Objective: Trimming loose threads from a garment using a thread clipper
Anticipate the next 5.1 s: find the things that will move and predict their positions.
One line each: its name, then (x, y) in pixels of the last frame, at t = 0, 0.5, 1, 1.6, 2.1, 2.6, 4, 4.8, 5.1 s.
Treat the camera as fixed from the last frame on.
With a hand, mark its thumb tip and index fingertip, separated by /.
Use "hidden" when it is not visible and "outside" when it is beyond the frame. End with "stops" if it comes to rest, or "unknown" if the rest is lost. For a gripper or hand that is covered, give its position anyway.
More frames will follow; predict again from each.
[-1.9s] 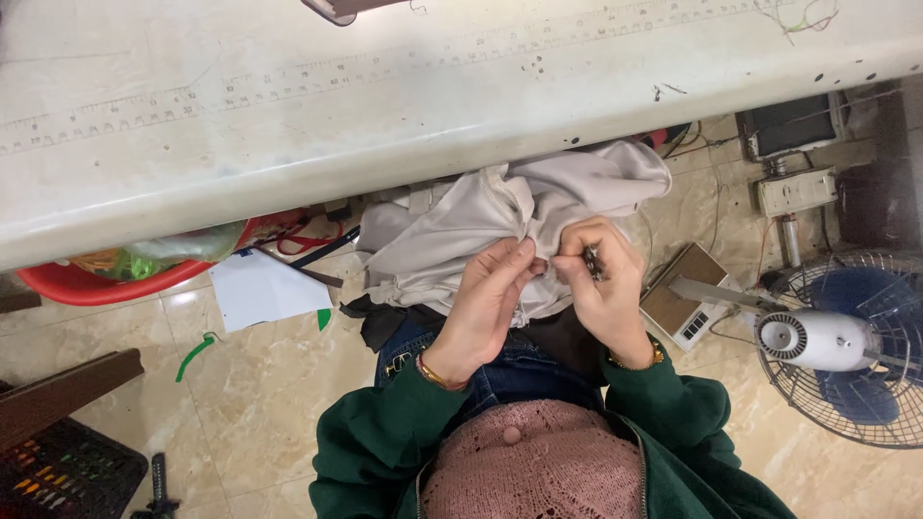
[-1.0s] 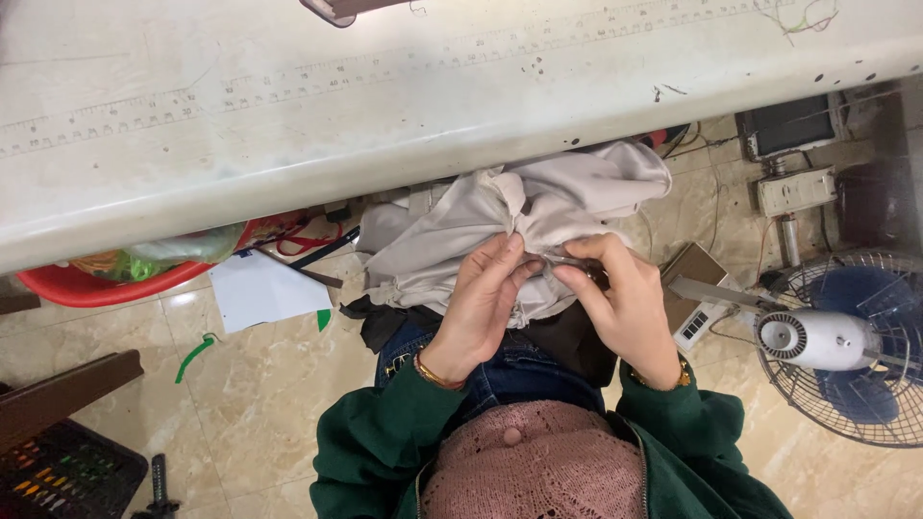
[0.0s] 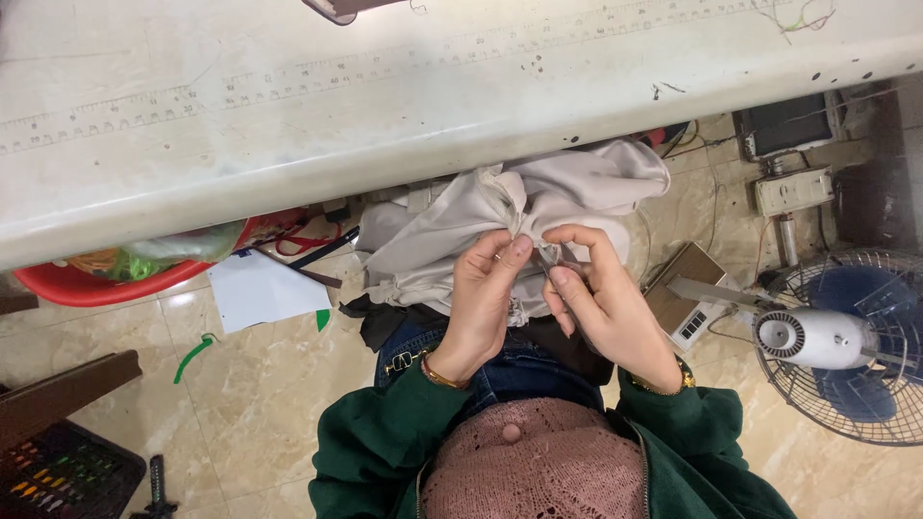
dark metal thread clipper: (560, 268) (559, 266) (573, 253) (594, 257) (590, 250) (588, 260) (582, 242) (579, 250) (605, 264)
left hand: (529, 236)/(529, 234) (529, 235)/(529, 233) (527, 237)/(529, 235) (534, 238)/(535, 236) (519, 235)/(527, 230) (522, 237)/(528, 234) (524, 235)/(531, 238) (528, 244)/(520, 227) (547, 258)/(553, 240)
right hand: (561, 271)/(550, 239) (561, 269)/(549, 240) (571, 257)/(559, 233) (565, 233)/(568, 241) (586, 257)/(581, 220) (543, 263)/(561, 240) (546, 225)/(545, 230) (541, 243)/(546, 232) (569, 259)/(569, 247)

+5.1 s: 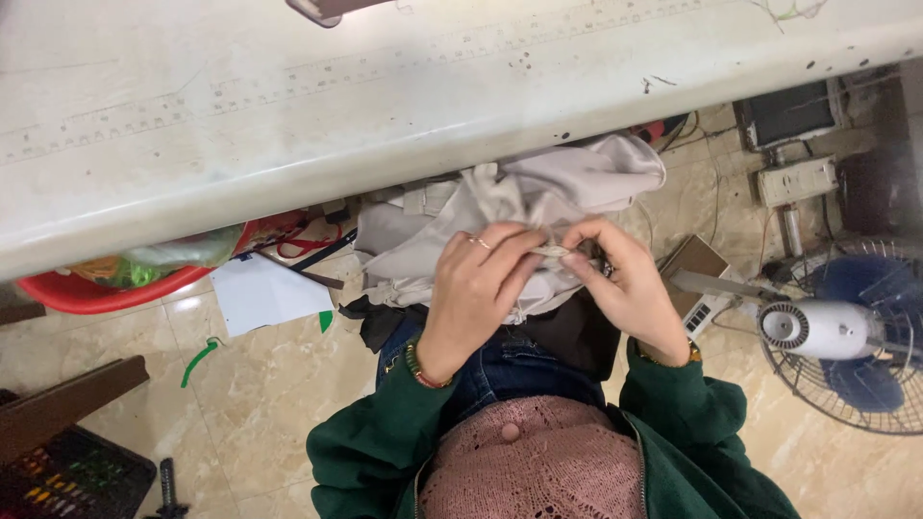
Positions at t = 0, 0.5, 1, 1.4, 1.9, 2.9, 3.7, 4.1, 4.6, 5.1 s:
light grey garment: (502, 216) (511, 213) (508, 212) (504, 215) (504, 215) (502, 216) (508, 246) (503, 220) (505, 218) (511, 218)
dark metal thread clipper: (598, 261) (607, 240) (559, 261) (557, 254) (559, 254) (599, 266) (620, 289) (622, 261) (602, 261) (611, 246)
left hand: (539, 256)/(544, 238) (540, 251)/(544, 244) (520, 235)/(532, 233) (517, 236)/(532, 236) (520, 236)/(536, 239) (516, 234)/(529, 243) (549, 311)/(564, 321) (525, 241)/(540, 237) (530, 240)/(549, 237) (549, 251)/(552, 246)
right hand: (562, 256)/(562, 245) (566, 232)/(570, 221) (554, 269)/(539, 240) (547, 263)/(538, 231) (550, 259)/(541, 231) (544, 264)/(564, 254) (636, 316)/(610, 335) (571, 230)/(572, 214) (555, 235)/(558, 237) (590, 229)/(577, 241)

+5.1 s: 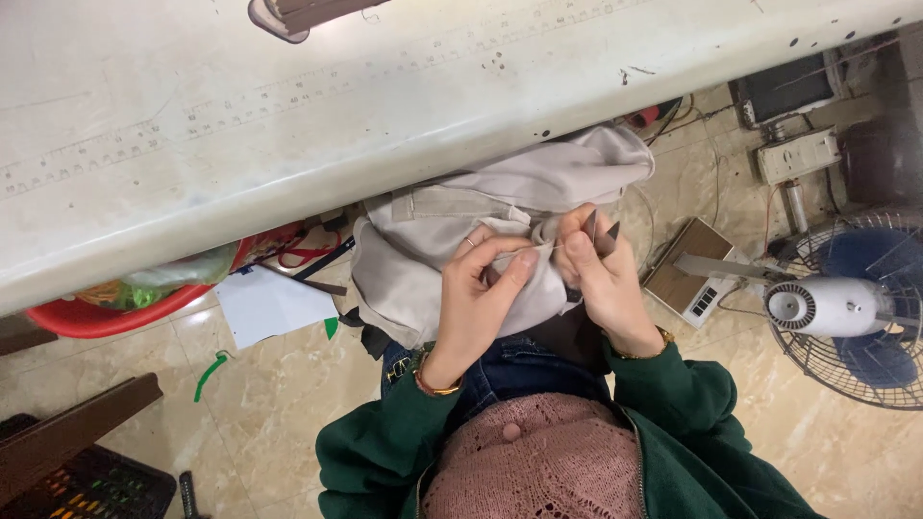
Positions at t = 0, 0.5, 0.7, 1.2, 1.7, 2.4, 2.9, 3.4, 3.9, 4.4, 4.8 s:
dark metal thread clipper: (597, 244) (589, 263) (581, 265) (579, 266) (614, 261) (579, 265) (577, 259) (569, 295) (581, 264) (554, 261) (544, 264)
left hand: (533, 254)/(536, 249) (514, 243)/(524, 243) (517, 244)/(528, 242) (514, 242)/(526, 246) (506, 239)/(519, 249) (509, 239)/(521, 246) (522, 258)/(525, 246) (518, 250)/(531, 269) (509, 249)/(514, 244) (512, 249)/(517, 254) (512, 246)/(517, 253)
right hand: (574, 229)/(563, 241) (546, 274)/(562, 235) (531, 272)/(548, 244) (531, 263)/(546, 249) (588, 246)/(594, 234) (531, 260)/(545, 247) (537, 258)/(543, 243) (544, 247)/(543, 260) (541, 253)/(557, 215) (552, 261)/(529, 239) (543, 267)/(534, 236)

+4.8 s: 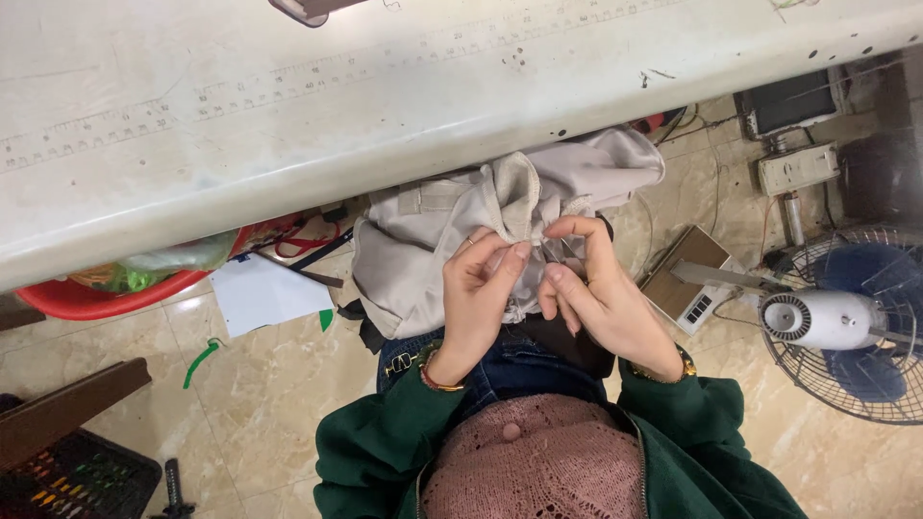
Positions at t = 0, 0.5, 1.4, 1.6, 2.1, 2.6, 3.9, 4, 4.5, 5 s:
dark metal thread clipper: (557, 264) (557, 265) (556, 262) (555, 261) (554, 260) (588, 255) (585, 266) (584, 262) (617, 228) (595, 261)
left hand: (526, 244)/(530, 252) (528, 246)/(531, 252) (534, 250)/(530, 250) (528, 249)/(526, 249) (531, 250)/(527, 251) (530, 249)/(527, 247) (523, 241)/(531, 258) (524, 245)/(531, 260) (529, 253)/(532, 262) (535, 254)/(523, 202)
right hand: (555, 267)/(548, 236) (554, 270)/(547, 239) (549, 273)/(543, 242) (550, 272)/(543, 242) (549, 270)/(541, 241) (571, 255)/(559, 230) (529, 254)/(541, 237) (533, 252)/(541, 241) (578, 213)/(567, 223) (550, 246)/(542, 243)

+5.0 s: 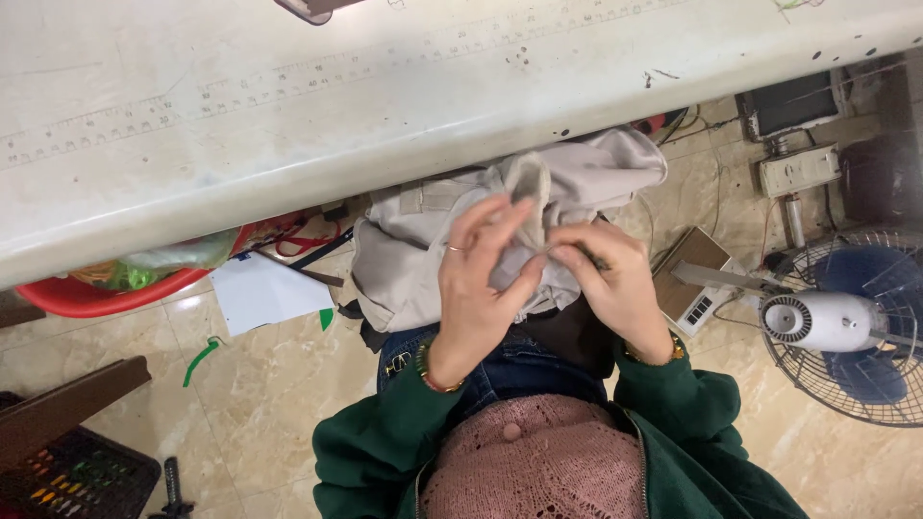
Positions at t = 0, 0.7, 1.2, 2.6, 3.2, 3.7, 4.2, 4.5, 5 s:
dark metal thread clipper: (597, 261) (589, 235) (550, 253) (567, 256) (611, 240) (623, 251) (593, 269) (587, 267) (591, 257)
left hand: (538, 254)/(526, 201) (520, 241)/(527, 248) (508, 233)/(518, 232) (510, 234)/(527, 231) (520, 238)/(535, 240) (538, 253)/(544, 248) (525, 243)/(535, 241) stops
right hand: (552, 246)/(544, 243) (576, 242)/(586, 210) (545, 262)/(533, 227) (526, 250)/(535, 232) (588, 223)/(589, 234) (596, 230)/(593, 234) (546, 271)/(569, 242) (544, 260)/(559, 245) (543, 241)/(544, 241)

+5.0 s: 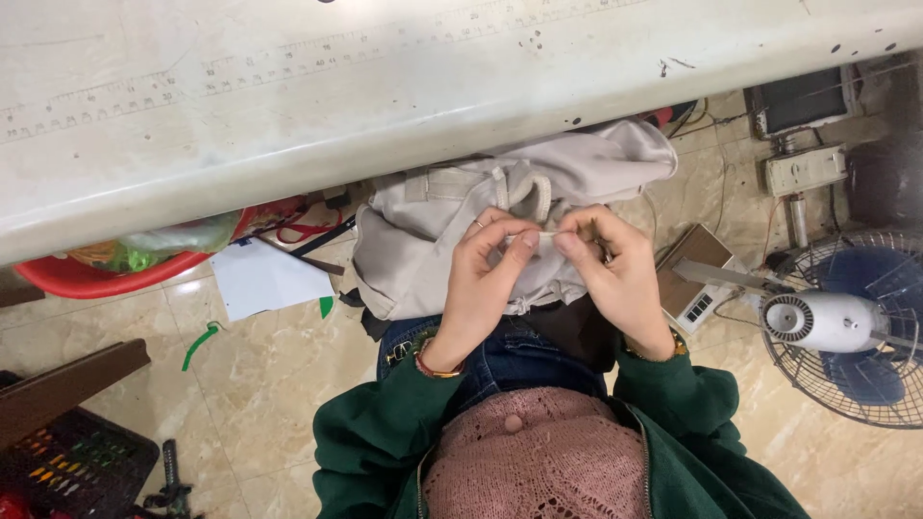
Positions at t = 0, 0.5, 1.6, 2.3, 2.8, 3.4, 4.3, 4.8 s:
dark metal thread clipper: (601, 248) (610, 260) (586, 302) (596, 245) (617, 236) (598, 241) (568, 268) (563, 261)
left hand: (536, 234)/(544, 232) (552, 250)/(547, 246) (523, 231)/(523, 254) (546, 248)/(527, 248) (548, 252)/(539, 235) (540, 240)/(540, 237) (517, 229)/(535, 227) (520, 231)/(538, 229)
right hand: (553, 231)/(553, 231) (559, 239)/(566, 235) (535, 269)/(535, 263) (556, 236)/(549, 232) (582, 220)/(575, 233) (565, 221)/(560, 229) (546, 261)/(536, 220) (547, 262)/(540, 220)

